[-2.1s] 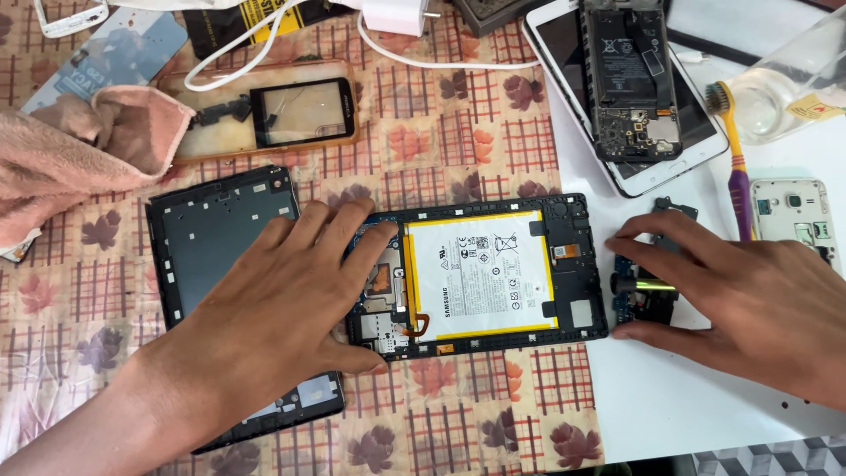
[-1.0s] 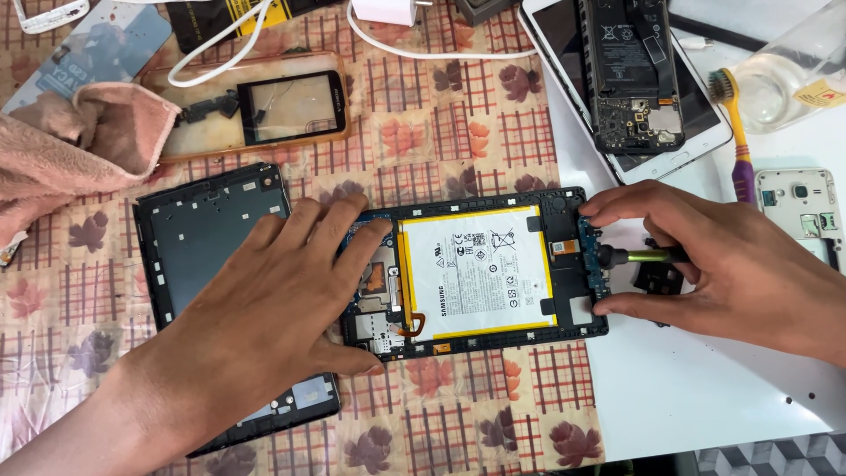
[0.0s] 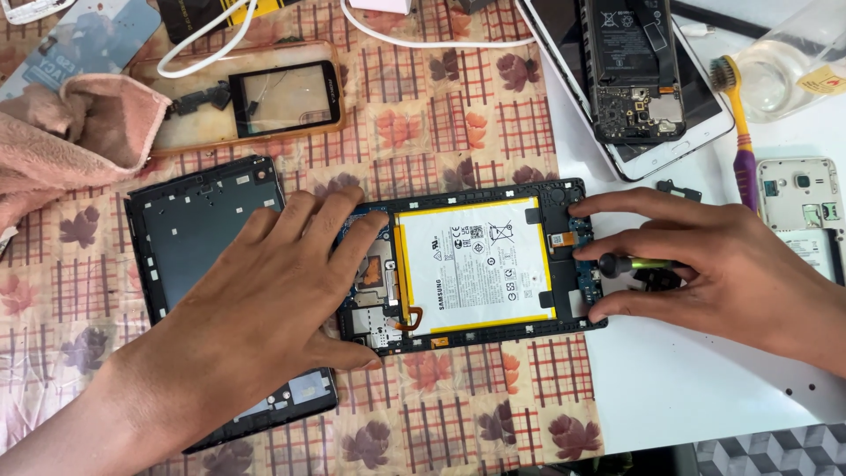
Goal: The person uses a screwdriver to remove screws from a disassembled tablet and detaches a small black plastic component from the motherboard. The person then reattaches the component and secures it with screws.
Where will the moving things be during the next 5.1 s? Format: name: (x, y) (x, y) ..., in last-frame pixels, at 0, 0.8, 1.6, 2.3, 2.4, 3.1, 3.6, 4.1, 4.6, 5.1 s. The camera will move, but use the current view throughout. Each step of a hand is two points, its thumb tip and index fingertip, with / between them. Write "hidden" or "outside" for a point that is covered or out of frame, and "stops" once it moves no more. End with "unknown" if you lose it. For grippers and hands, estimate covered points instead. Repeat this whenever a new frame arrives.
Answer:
small blue circuit board: (586, 262) (564, 262) (551, 287) (562, 270) (563, 270) (625, 215) (583, 233) (584, 230) (583, 223) (579, 225)
green and black screwdriver: (644, 264) (681, 249) (647, 252) (646, 246) (644, 247) (747, 206) (617, 352) (626, 334) (639, 270) (636, 264)
right hand: (599, 321)/(582, 254) (618, 279)/(614, 202) (596, 300)/(587, 242) (607, 271)/(605, 246) (610, 271)/(618, 246) (689, 211)/(670, 192) (613, 292)/(607, 275) (583, 289)/(598, 254) (598, 258)/(613, 208) (587, 273)/(593, 217)

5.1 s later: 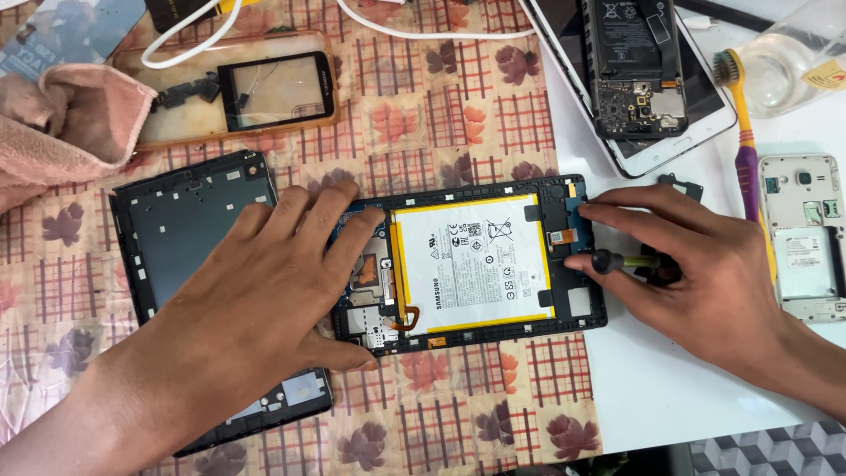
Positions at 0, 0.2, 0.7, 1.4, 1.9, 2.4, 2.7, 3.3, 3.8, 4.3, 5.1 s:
green and black screwdriver: (637, 262) (635, 260) (639, 254) (655, 246) (646, 238) (638, 281) (645, 281) (631, 275) (621, 287) (623, 277) (686, 270)
left hand: (365, 364)/(360, 212) (369, 361)/(360, 211) (369, 362)/(362, 214) (367, 364)/(362, 214) (369, 368)/(361, 219) (368, 367)/(361, 217) (368, 365)/(363, 213) (368, 365)/(358, 215) (368, 368)/(356, 218) (463, 323)/(479, 244) (545, 231)/(562, 201)
right hand: (586, 271)/(593, 214) (590, 274)/(594, 214) (601, 266)/(593, 208) (616, 262)/(597, 214) (600, 287)/(585, 207) (615, 291)/(611, 218) (607, 289)/(628, 226) (610, 292)/(595, 240) (605, 298)/(591, 238) (608, 287)/(589, 234) (668, 264)/(636, 226)

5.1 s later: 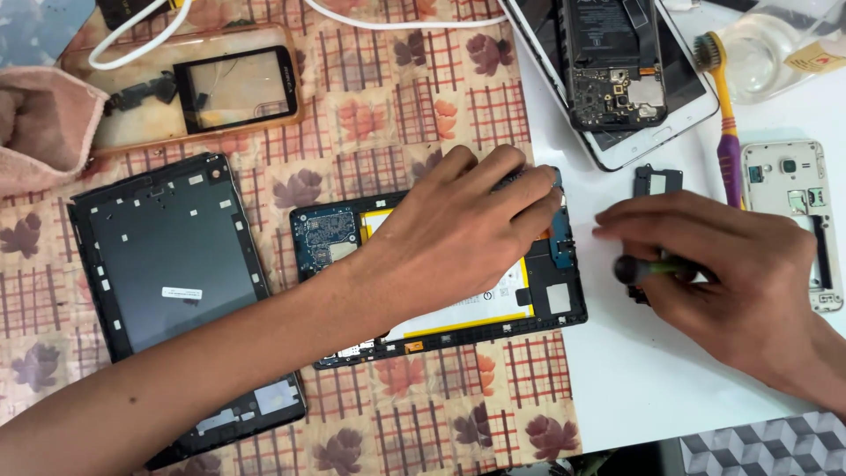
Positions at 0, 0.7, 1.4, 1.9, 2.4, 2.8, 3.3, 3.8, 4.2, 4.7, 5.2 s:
green and black screwdriver: (664, 267) (642, 282) (670, 267) (663, 272) (648, 280) (626, 302) (684, 295) (664, 305) (652, 265) (637, 266) (687, 243)
left hand: (521, 228)/(537, 198) (516, 226)/(533, 203) (562, 254)/(549, 182) (556, 269)/(541, 186) (553, 257)/(544, 198) (524, 245)/(553, 200) (518, 254)/(531, 240) (524, 261)/(540, 249) (525, 256)/(543, 239) (528, 210)/(568, 184) (552, 226)/(569, 205)
right hand: (646, 260)/(613, 222) (648, 270)/(592, 259) (678, 250)/(622, 219) (665, 258)/(611, 237) (657, 274)/(592, 248) (636, 297)/(592, 254) (680, 282)/(618, 233) (675, 291)/(591, 267) (638, 262)/(598, 215) (606, 260)/(593, 222) (610, 236)/(604, 217)

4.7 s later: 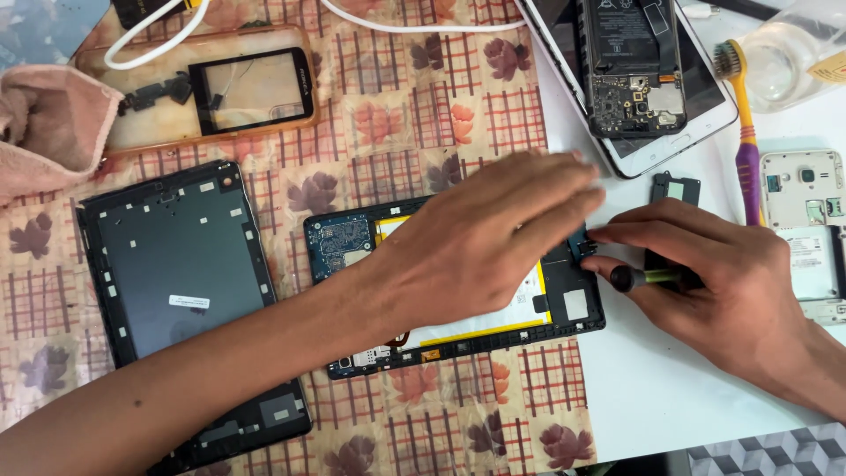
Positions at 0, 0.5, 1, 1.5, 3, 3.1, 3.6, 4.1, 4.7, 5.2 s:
small blue circuit board: (576, 235) (583, 221) (580, 228) (570, 220) (571, 225) stops
green and black screwdriver: (657, 276) (710, 253) (708, 270) (653, 263) (628, 288) (626, 295) (625, 317) (618, 312) (614, 306) (722, 273)
left hand: (547, 217)/(590, 192) (573, 235)/(591, 213) (546, 301)/(568, 281) (563, 313)/(567, 283) (536, 231)/(544, 207) (537, 232)/(546, 209) (548, 238)/(554, 208) (549, 241)/(554, 207) (550, 240)/(553, 210) (546, 261)/(561, 227)
right hand: (624, 269)/(611, 231) (629, 245)/(624, 226) (650, 223)/(645, 210) (645, 262)/(597, 224) (599, 310)/(592, 253) (607, 311)/(590, 248) (592, 292)/(603, 276) (583, 288)/(595, 274) (581, 293)/(592, 271) (683, 243)/(653, 231)

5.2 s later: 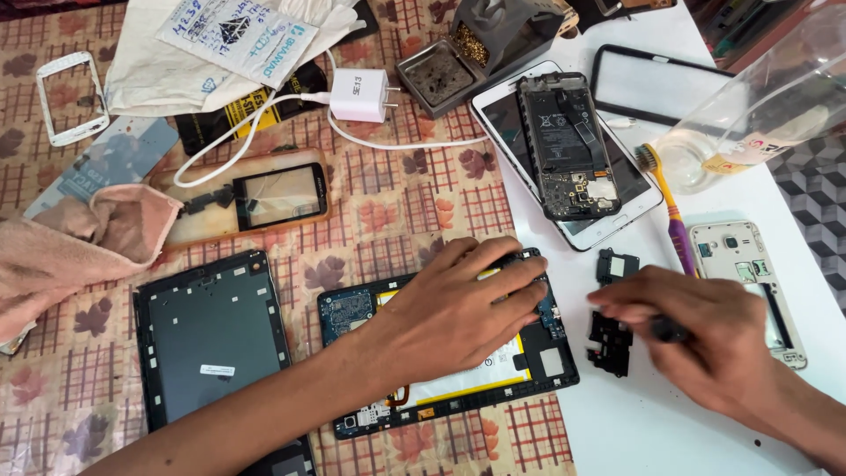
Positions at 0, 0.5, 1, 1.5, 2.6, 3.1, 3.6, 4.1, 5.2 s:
green and black screwdriver: (670, 331) (690, 336) (640, 296) (664, 252) (636, 293) (636, 300) (645, 300) (612, 302) (615, 293)
left hand: (525, 327)/(535, 296) (509, 334)/(545, 329) (503, 334)/(545, 330) (515, 351)/(536, 338) (517, 340)/(535, 335) (515, 341)/(531, 328) stops
right hand: (632, 305)/(612, 296) (652, 305)/(628, 291) (620, 314)/(636, 247) (661, 265)/(727, 194) (627, 310)/(702, 257) (625, 323)/(678, 260) (642, 307)/(656, 251) (564, 340)/(573, 325) (564, 323)/(558, 295)

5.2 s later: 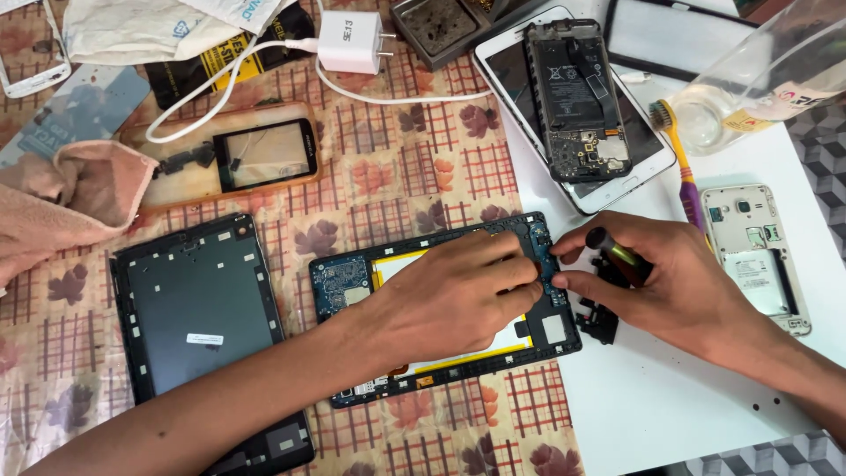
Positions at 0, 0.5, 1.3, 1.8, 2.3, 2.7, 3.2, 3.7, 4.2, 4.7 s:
green and black screwdriver: (620, 257) (610, 270) (713, 281) (664, 284) (664, 282) (661, 288) (653, 286) (684, 267) (671, 286) (670, 297)
right hand: (567, 287)/(561, 258) (563, 281)/(571, 260) (706, 251)/(640, 256) (642, 264)/(627, 264) (642, 265)/(621, 262) (633, 256)/(615, 268) (606, 258)/(613, 269) (691, 240)/(662, 246) (638, 260)/(623, 270) (645, 289)/(637, 262)

